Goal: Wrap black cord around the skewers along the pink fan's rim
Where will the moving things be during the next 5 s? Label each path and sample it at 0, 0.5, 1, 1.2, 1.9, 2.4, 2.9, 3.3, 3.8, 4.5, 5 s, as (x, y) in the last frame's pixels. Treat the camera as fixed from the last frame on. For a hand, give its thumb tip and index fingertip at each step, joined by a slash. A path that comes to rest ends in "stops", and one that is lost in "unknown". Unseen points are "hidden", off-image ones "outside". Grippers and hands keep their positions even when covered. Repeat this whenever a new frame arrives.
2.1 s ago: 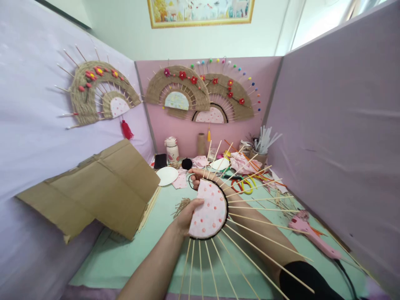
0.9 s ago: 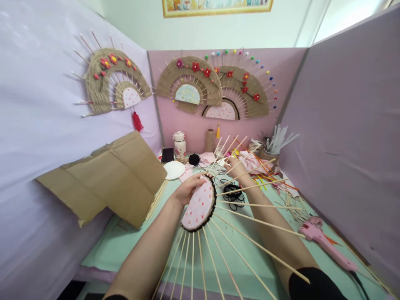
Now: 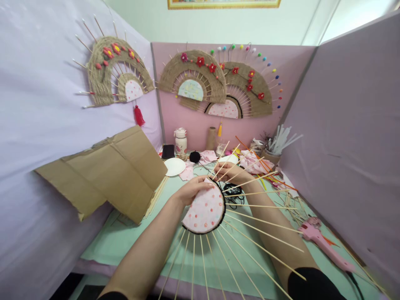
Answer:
pink dotted fan with skewers: (207, 207) (207, 206) (207, 209) (208, 209) (207, 206) (210, 207) (211, 208) (209, 205) (207, 198) (205, 197) (206, 201)
black cord: (233, 194) (233, 193) (234, 191) (235, 191) (214, 174) (232, 193) (236, 191) stops
left hand: (214, 187)/(217, 182) (213, 186)/(217, 184) (215, 189)/(219, 184) (215, 189)/(219, 184) (209, 181)/(212, 182) (213, 182)/(218, 179) (216, 185)/(221, 183) (212, 181)/(216, 179) (207, 174)/(207, 171) (206, 173)/(203, 168) (208, 177)/(209, 173)
right hand: (215, 169)/(217, 172) (217, 164)/(219, 166) (250, 145)/(249, 146) (247, 147)/(247, 142) (201, 173)/(200, 164) (218, 156)/(217, 152) (241, 147)/(243, 143) (240, 149)/(244, 147) (219, 165)/(218, 164) (221, 179)/(218, 179) (226, 179)/(224, 177)

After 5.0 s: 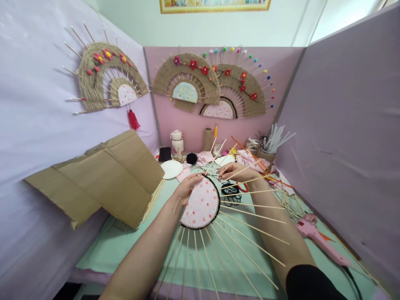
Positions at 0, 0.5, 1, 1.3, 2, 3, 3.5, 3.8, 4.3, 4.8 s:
right hand: (222, 180)/(220, 178) (234, 149)/(238, 155) (246, 145)/(249, 152) (236, 147)/(238, 150) (210, 183)/(209, 182) (214, 187)/(211, 187) (217, 186)/(217, 188) (218, 183)/(220, 184) (238, 160)/(241, 163) (239, 151)/(242, 155)

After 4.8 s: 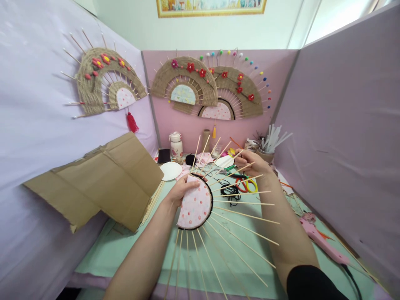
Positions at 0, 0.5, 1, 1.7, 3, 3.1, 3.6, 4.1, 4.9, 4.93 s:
pink dotted fan with skewers: (196, 203) (197, 202) (196, 192) (193, 191) (193, 194) (194, 194) (194, 196) (190, 187) stops
left hand: (201, 183)/(202, 177) (203, 185)/(203, 179) (192, 173)/(191, 170) (189, 171)/(188, 169) (190, 174)/(192, 173) (191, 175)/(193, 173) (192, 176)/(193, 174) (182, 169)/(185, 168) stops
right hand: (237, 151)/(240, 156) (247, 145)/(249, 144) (230, 164)/(232, 162) (228, 183)/(226, 185) (239, 163)/(234, 161) (242, 157)/(239, 153) (248, 147)/(248, 141) (237, 161)/(233, 157) (217, 183)/(207, 175) (215, 181)/(206, 172)

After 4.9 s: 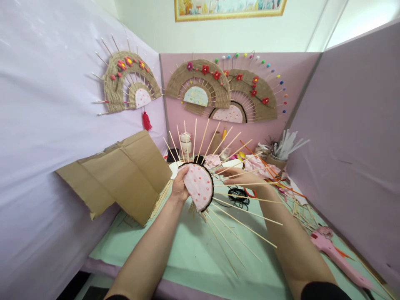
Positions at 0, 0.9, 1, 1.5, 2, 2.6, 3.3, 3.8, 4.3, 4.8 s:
pink dotted fan with skewers: (199, 185) (200, 185) (200, 185) (207, 186) (208, 189) (211, 187) (206, 188) stops
black cord: (238, 197) (227, 200) (227, 200) (236, 199) (237, 199) (239, 198) (239, 198) (240, 195) (240, 196) (243, 194)
left hand: (189, 167)/(193, 167) (190, 167)/(193, 166) (191, 167)/(194, 166) (198, 169)/(202, 172) (202, 172)/(204, 172) (208, 181)/(211, 177) (201, 180)/(204, 175) (198, 181)/(202, 176) (197, 180)/(202, 175) (201, 180)/(205, 176)
right hand: (225, 183)/(216, 173) (209, 175)/(207, 172) (210, 177)/(208, 172) (214, 174)/(214, 170) unknown

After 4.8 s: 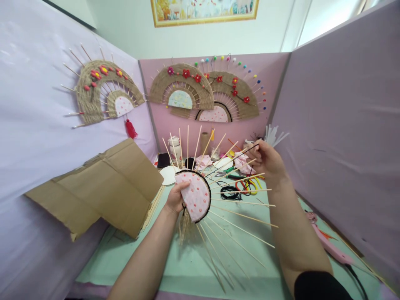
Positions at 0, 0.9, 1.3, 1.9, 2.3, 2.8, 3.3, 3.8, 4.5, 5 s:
pink dotted fan with skewers: (196, 194) (190, 189) (191, 188) (190, 190) (191, 191) (188, 190) (188, 188) (186, 184) (189, 177) (190, 177)
black cord: (231, 193) (229, 194) (227, 201) (228, 197) (229, 199) (229, 193) (229, 193) (230, 193) (225, 200) (229, 196)
left hand: (190, 183)/(194, 179) (184, 178)/(187, 171) (184, 177)/(189, 172) (182, 179)/(188, 172) (182, 180)/(188, 173) (180, 178)/(187, 172) (180, 178)/(186, 172) (177, 175)/(183, 170) (177, 171)/(184, 168) (187, 175)/(185, 170)
right hand: (257, 141)/(257, 151) (224, 162)/(231, 166) (203, 192)/(200, 193) (214, 188)/(215, 193) (215, 190)/(213, 195) (240, 150)/(239, 146) (252, 147)/(253, 142) (234, 155)/(234, 151) (202, 190)/(201, 194) (225, 171)/(226, 172)

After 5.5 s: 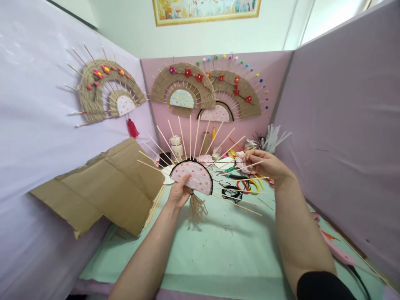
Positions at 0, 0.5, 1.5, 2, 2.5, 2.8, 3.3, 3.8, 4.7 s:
pink dotted fan with skewers: (193, 177) (194, 177) (195, 178) (190, 175) (188, 174) (192, 175) (205, 179) stops
black cord: (232, 193) (232, 192) (233, 193) (232, 195) (230, 202) (228, 208) (231, 207) (235, 199) (238, 192)
left hand: (190, 174)/(188, 170) (192, 175)/(190, 171) (192, 175)/(191, 170) (186, 172)/(185, 169) (184, 171)/(183, 169) (187, 172)/(187, 170) (205, 184)/(206, 180) (200, 181)/(201, 176) (200, 181)/(199, 178)
right hand: (249, 157)/(248, 159) (254, 147)/(253, 149) (253, 150)/(252, 151) (220, 185)/(221, 187) (214, 198)/(207, 188) (208, 202)/(203, 181) (226, 193)/(223, 189) (241, 183)/(239, 182) (284, 168)/(285, 180)

